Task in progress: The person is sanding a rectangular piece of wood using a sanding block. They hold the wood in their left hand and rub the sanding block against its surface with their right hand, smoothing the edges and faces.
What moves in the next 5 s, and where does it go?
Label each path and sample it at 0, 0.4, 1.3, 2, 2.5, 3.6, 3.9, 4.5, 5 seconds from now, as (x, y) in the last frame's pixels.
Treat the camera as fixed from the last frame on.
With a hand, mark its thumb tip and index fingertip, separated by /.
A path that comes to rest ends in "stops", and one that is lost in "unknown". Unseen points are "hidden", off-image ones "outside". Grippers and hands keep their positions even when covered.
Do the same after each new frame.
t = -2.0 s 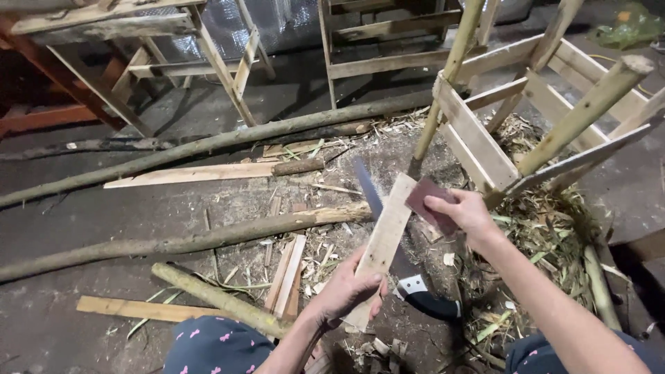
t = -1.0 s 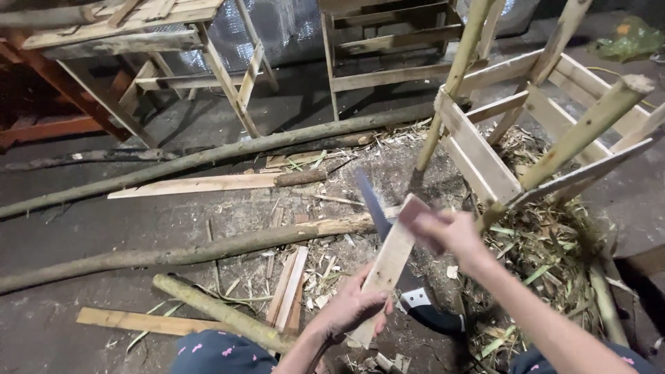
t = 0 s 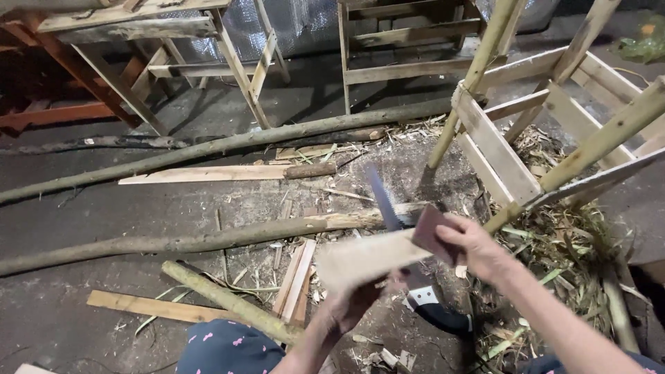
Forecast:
short pale wooden slat: (376, 258) (389, 291) (392, 291) (382, 312) (379, 271) (355, 274) (351, 277) (341, 282) (347, 285)
maroon sandpaper pad: (436, 233) (445, 221) (430, 228) (414, 256) (417, 236) (382, 262) (380, 250) (384, 251) (390, 246)
left hand: (377, 266)/(385, 254) (402, 285)/(408, 268) (408, 292)/(410, 268) (406, 283)/(405, 271) (397, 268)/(399, 268) (387, 264)/(390, 262) (385, 254)/(394, 252) (378, 241)/(385, 243) (376, 257)/(385, 258)
right hand: (435, 234)/(426, 223) (440, 229)/(435, 221) (434, 226)/(433, 227) (417, 246)/(414, 244) (421, 234)/(420, 237) (396, 273)/(382, 264) (395, 267)/(385, 252) (399, 269)/(389, 255) (399, 270)/(392, 250)

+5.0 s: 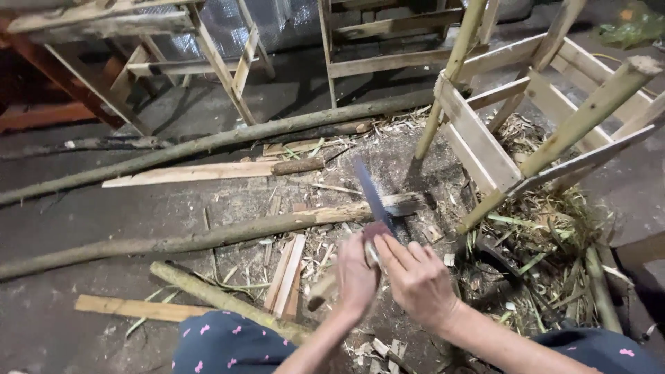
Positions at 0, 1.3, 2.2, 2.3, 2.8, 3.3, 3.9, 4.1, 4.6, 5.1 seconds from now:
short pale wooden slat: (338, 275) (328, 269) (331, 271) (335, 278) (330, 274) (341, 246) (342, 232) (344, 223) (379, 229) (396, 253)
maroon sandpaper pad: (378, 235) (374, 248) (373, 239) (379, 233) (377, 231) (365, 254) (397, 267) (408, 250) (451, 205) (462, 176)
left hand: (366, 246)/(375, 247) (369, 233)/(372, 232) (376, 236)/(377, 235) (375, 240)/(385, 240) (373, 236)/(382, 240) (365, 229)/(367, 227) (249, 204)/(294, 198) (260, 200)/(295, 196) (325, 216)/(341, 228) (386, 248)/(404, 254)
right hand: (388, 258)/(381, 239) (385, 265)/(377, 245) (385, 264)/(377, 242) (382, 259)/(378, 237) (379, 257)/(376, 237) (374, 270)/(367, 251) (404, 264)/(390, 259) (412, 240)/(402, 235) (457, 197)/(443, 183) (478, 174)/(467, 160)

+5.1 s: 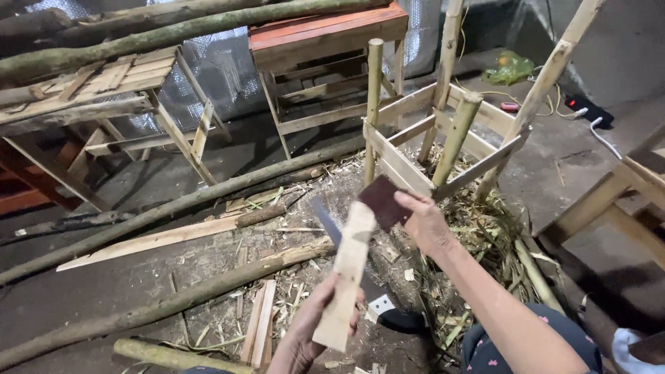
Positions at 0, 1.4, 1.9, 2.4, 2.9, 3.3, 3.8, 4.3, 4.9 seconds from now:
short pale wooden slat: (346, 276) (323, 256) (314, 257) (320, 263) (315, 258) (321, 262) (313, 259) (322, 263) (310, 259)
maroon sandpaper pad: (384, 203) (329, 216) (316, 238) (324, 213) (346, 193) (325, 218) (313, 240) (330, 218) (337, 204)
left hand: (336, 273)/(354, 276) (314, 257)/(330, 259) (311, 261)/(322, 255) (313, 266)/(325, 258) (300, 259)/(326, 255) (297, 260)/(328, 267) (294, 260)/(323, 265) (300, 261)/(326, 267) (309, 260)/(313, 249)
right hand: (394, 199)/(386, 190) (333, 233)/(321, 224) (317, 246)/(308, 239) (330, 237)/(317, 225) (354, 214)/(342, 198) (332, 240)/(319, 228) (323, 250)/(311, 240) (330, 238)/(319, 228) (351, 221)/(338, 205)

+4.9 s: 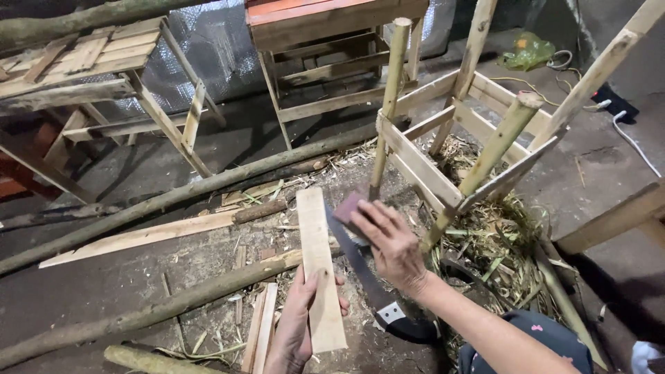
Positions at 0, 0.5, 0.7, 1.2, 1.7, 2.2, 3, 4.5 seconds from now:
short pale wooden slat: (319, 270) (320, 287) (323, 287) (332, 294) (322, 292) (337, 296) (325, 296) (330, 298)
maroon sandpaper pad: (351, 210) (333, 253) (333, 262) (349, 226) (332, 262) (361, 215) (336, 254) (346, 231)
left hand: (318, 273)/(322, 257) (300, 272)/(328, 269) (307, 273)/(336, 271) (309, 278)/(342, 285) (305, 275)/(337, 283) (320, 280)/(345, 282) (310, 278)/(335, 275) (313, 279)/(341, 284)
right hand: (367, 229)/(354, 212) (351, 271)/(329, 261) (330, 278)/(325, 264) (341, 249)/(330, 237) (338, 276)/(323, 263) (357, 230)/(346, 214) (340, 265)/(327, 251) (353, 254)/(336, 240)

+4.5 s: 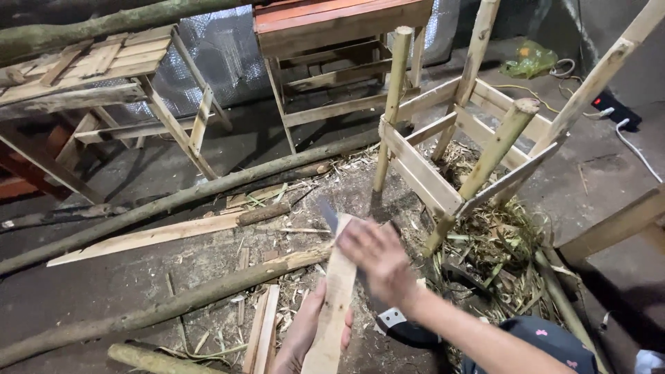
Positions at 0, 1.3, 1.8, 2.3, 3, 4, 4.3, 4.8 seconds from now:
short pale wooden slat: (336, 299) (341, 310) (344, 298) (336, 302) (347, 297) (346, 302) (347, 295) (350, 287)
maroon sandpaper pad: (353, 233) (356, 230) (403, 210) (342, 263) (379, 242) (374, 245) (379, 253) (384, 257)
left hand: (319, 280)/(347, 285) (333, 279)/(350, 277) (346, 288)/(339, 263) (328, 274)/(333, 252) (358, 294)/(343, 262) (355, 292)/(345, 263) (359, 299)/(347, 262) (358, 298)/(349, 266)
right hand: (360, 256)/(343, 241) (356, 249)/(344, 237) (400, 222)/(396, 189) (349, 271)/(335, 262) (382, 221)/(369, 222) (373, 239)/(368, 239) (374, 234)/(365, 231) (374, 239)/(373, 236)

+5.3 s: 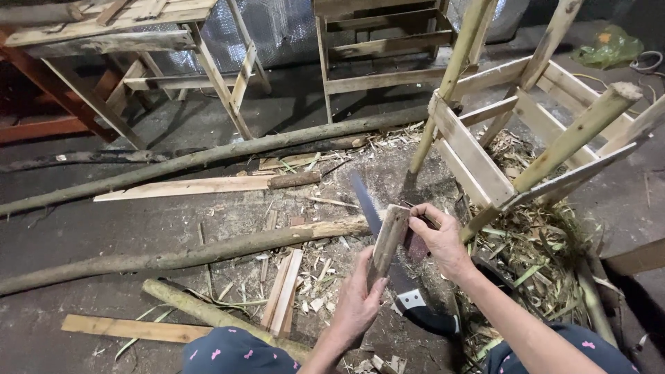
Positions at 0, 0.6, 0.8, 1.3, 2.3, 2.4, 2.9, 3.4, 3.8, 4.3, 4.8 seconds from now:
short pale wooden slat: (378, 266) (367, 273) (371, 271) (375, 268) (378, 280) (376, 282) (369, 278) (366, 273) (345, 264) (356, 270) (376, 285)
maroon sandpaper pad: (416, 242) (407, 240) (411, 242) (412, 241) (433, 212) (428, 224) (392, 254) (386, 251) (403, 236) (357, 250) (391, 203)
left hand: (387, 278)/(382, 243) (376, 263)/(370, 236) (382, 271)/(376, 237) (382, 275)/(378, 241) (387, 281)/(377, 245) (387, 279)/(379, 244) (380, 269)/(367, 237) (367, 259)/(359, 234) (339, 248)/(336, 230) (350, 248)/(355, 229) (369, 260)/(375, 248)
right hand: (408, 222)/(407, 217) (401, 228)/(396, 228) (402, 228)/(399, 217) (404, 228)/(401, 219) (434, 205)/(429, 204) (426, 205)/(423, 209) (383, 252)/(387, 256) (387, 250)/(386, 251) (402, 231)/(394, 223) (375, 262)/(360, 250) (390, 228)/(379, 211)

